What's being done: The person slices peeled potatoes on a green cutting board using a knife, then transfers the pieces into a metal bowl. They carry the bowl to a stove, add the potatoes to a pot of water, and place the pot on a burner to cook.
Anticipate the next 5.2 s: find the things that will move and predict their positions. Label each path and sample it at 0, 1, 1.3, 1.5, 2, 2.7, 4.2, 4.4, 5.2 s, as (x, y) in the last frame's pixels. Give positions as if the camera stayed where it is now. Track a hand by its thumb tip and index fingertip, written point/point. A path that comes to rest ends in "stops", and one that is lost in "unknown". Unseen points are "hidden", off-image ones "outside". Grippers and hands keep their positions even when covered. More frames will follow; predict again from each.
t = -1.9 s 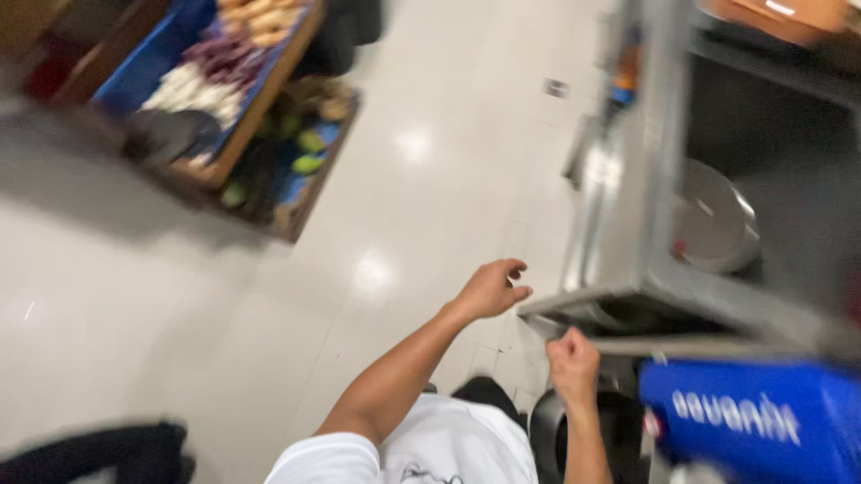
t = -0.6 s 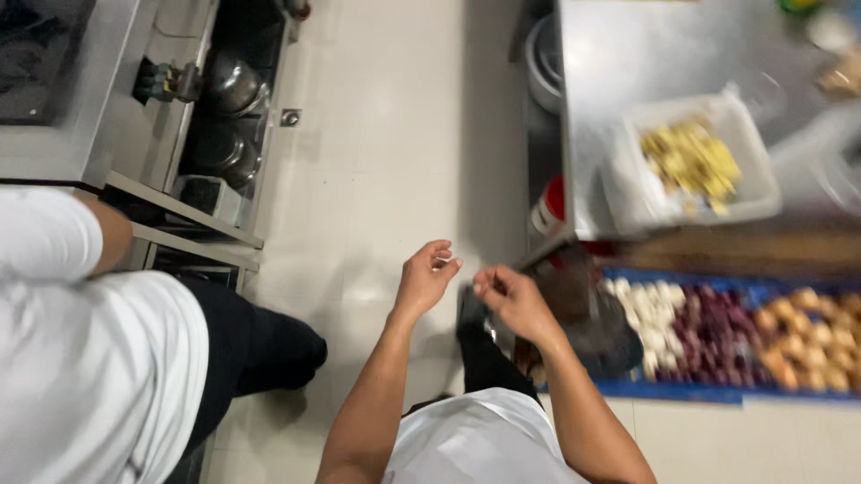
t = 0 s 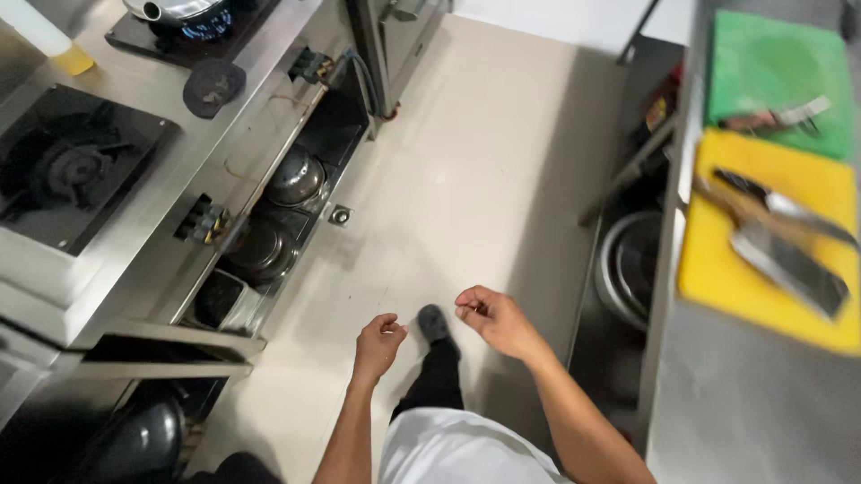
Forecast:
long-handled metal saucepan: hidden hidden outside outside outside outside (426, 32) (424, 103) (641, 93)
left hand: (404, 327)/(394, 316) outside outside outside outside outside outside (459, 41)/(463, 55) (561, 57)/(571, 64)
right hand: (459, 311)/(458, 307) outside outside outside outside outside outside/(393, 6) (404, 46)/(391, 68) (567, 126)/(580, 152)

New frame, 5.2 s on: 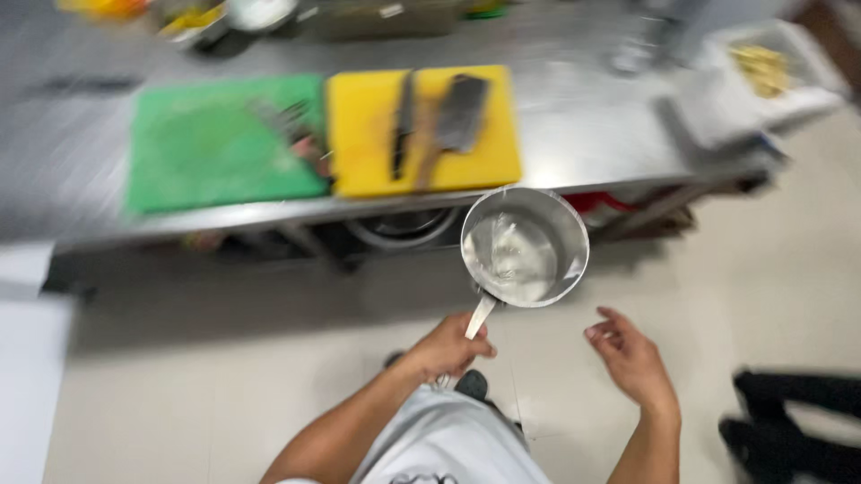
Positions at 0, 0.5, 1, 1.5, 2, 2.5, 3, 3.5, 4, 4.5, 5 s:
long-handled metal saucepan: (525, 247) (314, 221) (229, 194) (151, 441) outside outside outside outside outside outside outside
left hand: (493, 352)/(483, 334) (379, 321)/(363, 317) (336, 266)/(318, 268) (304, 373)/(294, 392) outside outside outside outside outside outside outside
right hand: (588, 328)/(598, 306) (441, 226)/(436, 208) (369, 184)/(357, 176) (224, 303)/(207, 310) outside outside outside outside outside outside outside

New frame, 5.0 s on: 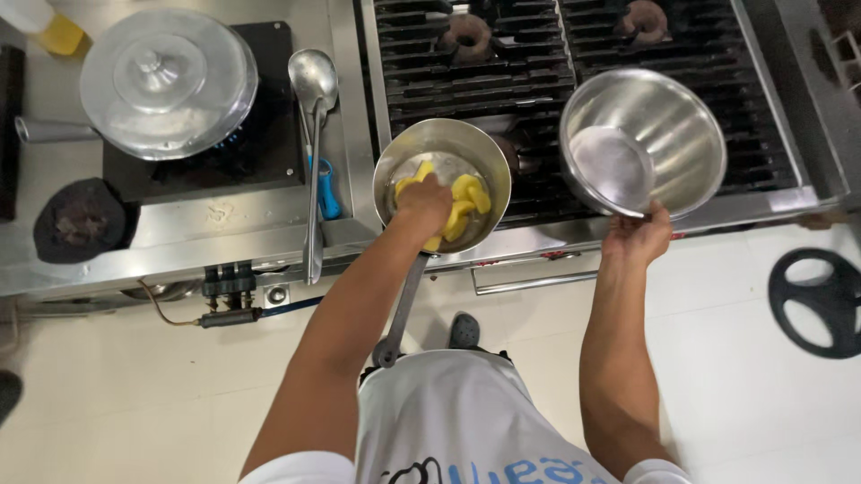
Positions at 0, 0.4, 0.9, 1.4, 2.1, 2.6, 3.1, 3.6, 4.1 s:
peeled potato slices: (451, 204) (453, 203) (442, 199) (448, 204) (452, 213) (455, 219) (451, 205) (451, 202) (433, 193)
left hand: (439, 209)/(443, 198) (434, 173)/(438, 151) (418, 194)/(417, 179) (429, 183)/(427, 173) (433, 177)/(422, 151) (429, 200)/(429, 191) (419, 167)/(420, 164) (426, 189)/(426, 175) (401, 253)/(378, 245)
right hand: (658, 202)/(648, 195) (594, 221)/(603, 219) (454, 229)/(453, 215) (455, 209)/(464, 199) (457, 186)/(453, 158) (468, 200)/(454, 182) (464, 187)/(469, 167) (474, 197)/(463, 181) (463, 202)/(447, 192)

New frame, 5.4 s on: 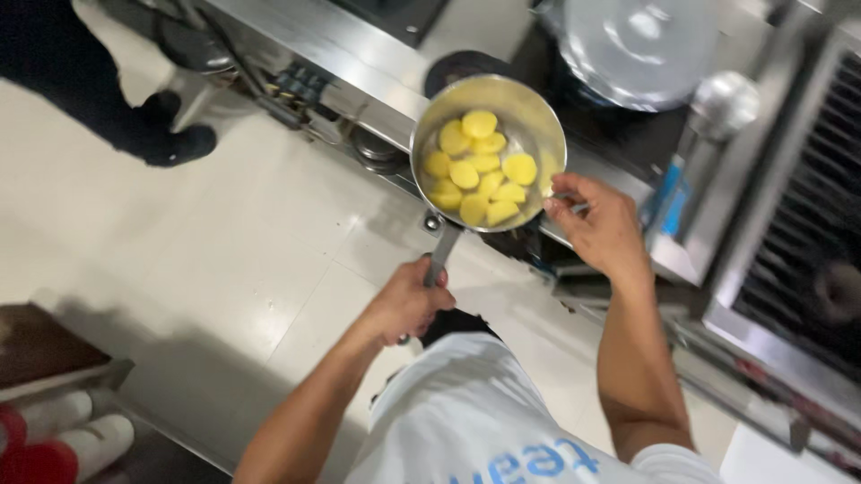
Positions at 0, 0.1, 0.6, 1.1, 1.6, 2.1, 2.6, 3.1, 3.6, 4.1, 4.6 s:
long-handled metal saucepan: (488, 153) (448, 105) outside outside outside outside outside stops
peeled potato slices: (479, 169) (439, 126) outside outside outside outside outside stops
blue gas lighter: (669, 195) (669, 195) (669, 195) (669, 195) (669, 195) (669, 195) (669, 195) (673, 181) (680, 189) (409, 64) outside
left hand: (452, 302)/(442, 285) (420, 256)/(409, 245) (336, 18)/(327, 7) outside outside outside outside/(304, 10) (295, 24)/(300, 33) (290, 59)/(290, 65) (276, 76)/(275, 99) (277, 78)/(281, 82)
right hand: (550, 203)/(557, 179) (524, 183)/(530, 174) (432, 122)/(463, 70) (441, 118)/(480, 96) (471, 127)/(501, 110) (553, 192)/(561, 190) (653, 231)/(681, 225) (642, 206)/(664, 198) (674, 193)/(685, 183) (413, 92)/(416, 58) (367, 4)/outside

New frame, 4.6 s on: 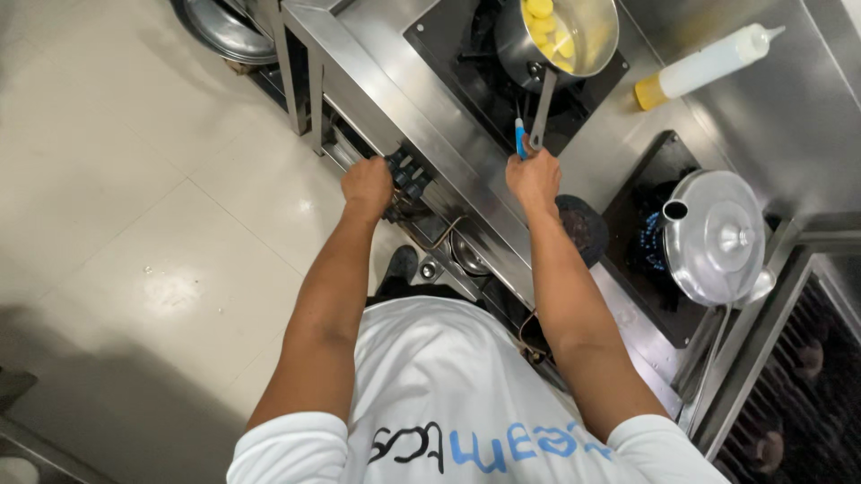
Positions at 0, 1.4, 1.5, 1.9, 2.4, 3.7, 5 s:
blue gas lighter: (521, 136) (563, 227) (575, 234) (572, 235) (568, 231) (564, 233) (564, 258)
left hand: (379, 170)/(378, 172) (379, 176)/(378, 179) (380, 180)/(377, 180) (380, 183)/(374, 179) (387, 175)/(370, 188) (397, 192)/(399, 196) (391, 189)/(384, 195)
right hand: (518, 157)/(525, 137) (555, 250)/(572, 235) (565, 250)/(583, 238) (562, 255)/(580, 243) (562, 249)/(583, 241) (554, 248)/(571, 235) (495, 238)/(506, 225)

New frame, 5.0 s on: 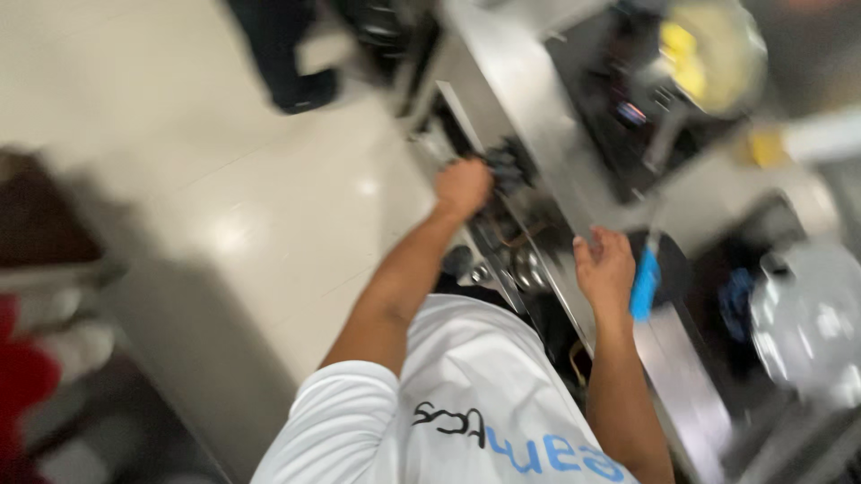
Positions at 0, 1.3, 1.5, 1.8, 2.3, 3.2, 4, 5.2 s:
left hand: (485, 174)/(475, 178) outside outside outside outside outside outside outside
right hand: (578, 241)/(592, 231) (305, 403)/(294, 392) outside/(252, 480) outside outside outside outside outside

